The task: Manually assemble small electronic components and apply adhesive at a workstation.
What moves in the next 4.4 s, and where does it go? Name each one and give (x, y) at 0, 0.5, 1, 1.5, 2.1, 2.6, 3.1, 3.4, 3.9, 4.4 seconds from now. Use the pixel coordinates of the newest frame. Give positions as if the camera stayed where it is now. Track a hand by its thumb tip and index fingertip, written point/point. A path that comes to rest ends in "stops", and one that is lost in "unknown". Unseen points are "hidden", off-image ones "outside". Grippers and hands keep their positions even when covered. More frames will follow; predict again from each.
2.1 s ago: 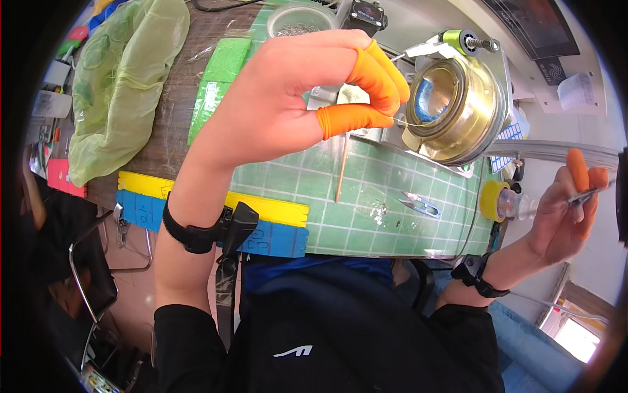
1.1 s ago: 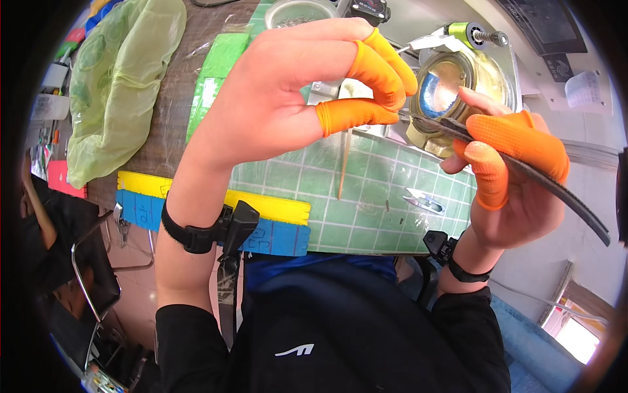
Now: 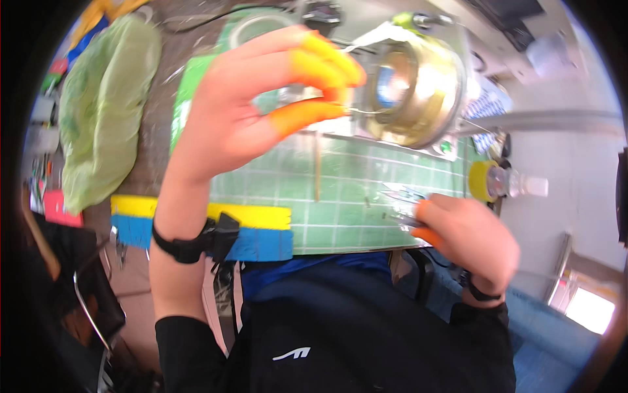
metal tweezers: (410, 221) (418, 201) stops
small metal hook with thin line: (357, 111) hidden hidden hidden hidden (286, 333) (279, 308) (262, 290) (238, 263) (241, 264)
left hand: (329, 116)/(332, 101) (425, 132)/(419, 125) (65, 317)/(57, 303) outside (281, 372)/(259, 370) (288, 338)/(255, 327) (274, 316)/(263, 303) (157, 314)/(143, 307) (234, 277)/(234, 267) (237, 271)/(229, 265)
right hand: (426, 231)/(435, 220) (508, 141)/(514, 138) (497, 180)/(511, 166) (281, 391)/(271, 355) (285, 383)/(276, 366) (302, 347)/(295, 333) (310, 312)/(315, 303) (287, 299)/(278, 274) (286, 253)/(269, 231) (286, 254)/(271, 236)

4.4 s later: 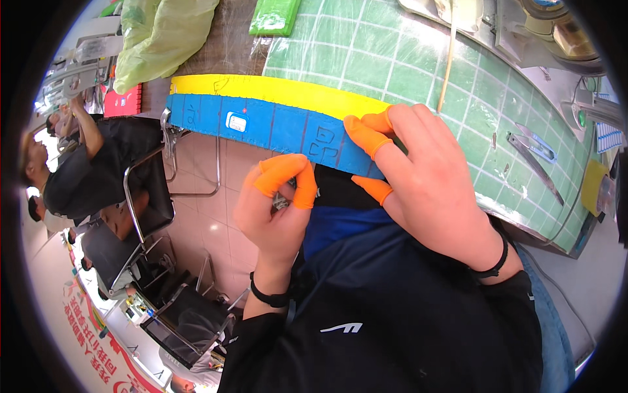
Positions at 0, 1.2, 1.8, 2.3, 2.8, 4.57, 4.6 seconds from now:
left hand: (304, 173)/(296, 160) outside outside outside outside outside unknown
right hand: (376, 168)/(366, 134) (437, 127)/(437, 90) (425, 124)/(423, 90) (428, 129)/(428, 98) (435, 134)/(432, 99) (456, 115)/(456, 79) (460, 108)/(463, 68)

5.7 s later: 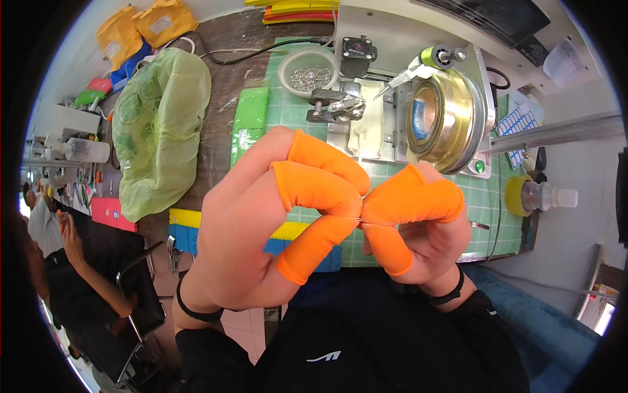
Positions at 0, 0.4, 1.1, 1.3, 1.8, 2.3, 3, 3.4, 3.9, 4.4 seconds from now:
small metal hook: (362, 221) (364, 167) (364, 108) (364, 106) (360, 108) (363, 112) hidden hidden hidden hidden
left hand: (343, 224)/(345, 203) (334, 107)/(343, 95) (332, 109)/(346, 95) (334, 110)/(346, 96) (335, 129)/(347, 110) (323, 147)/(348, 119) (292, 155)/(298, 128) (306, 177)/(312, 158) (541, 237)/(561, 209) (596, 196)/(583, 184)
right hand: (356, 227)/(369, 210) (372, 142)/(369, 121) (369, 119)/(371, 108) (366, 116)/(374, 105) (363, 114)/(375, 107) (364, 121)/(375, 113) (399, 224)/(376, 244) (447, 191)/(460, 184) (570, 189)/(575, 183) (559, 236)/(562, 222)

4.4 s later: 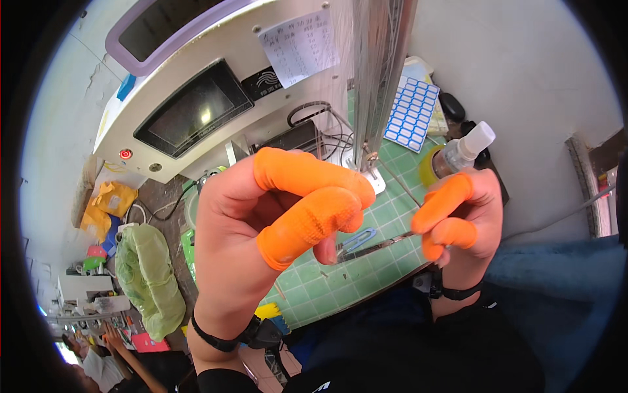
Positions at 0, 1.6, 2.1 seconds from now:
left hand: (339, 201)/(337, 190) (181, 291)/(176, 278) (244, 225)/(231, 213)
right hand: (424, 233)/(417, 214) (338, 217)/(337, 210) (275, 205)/(273, 187)

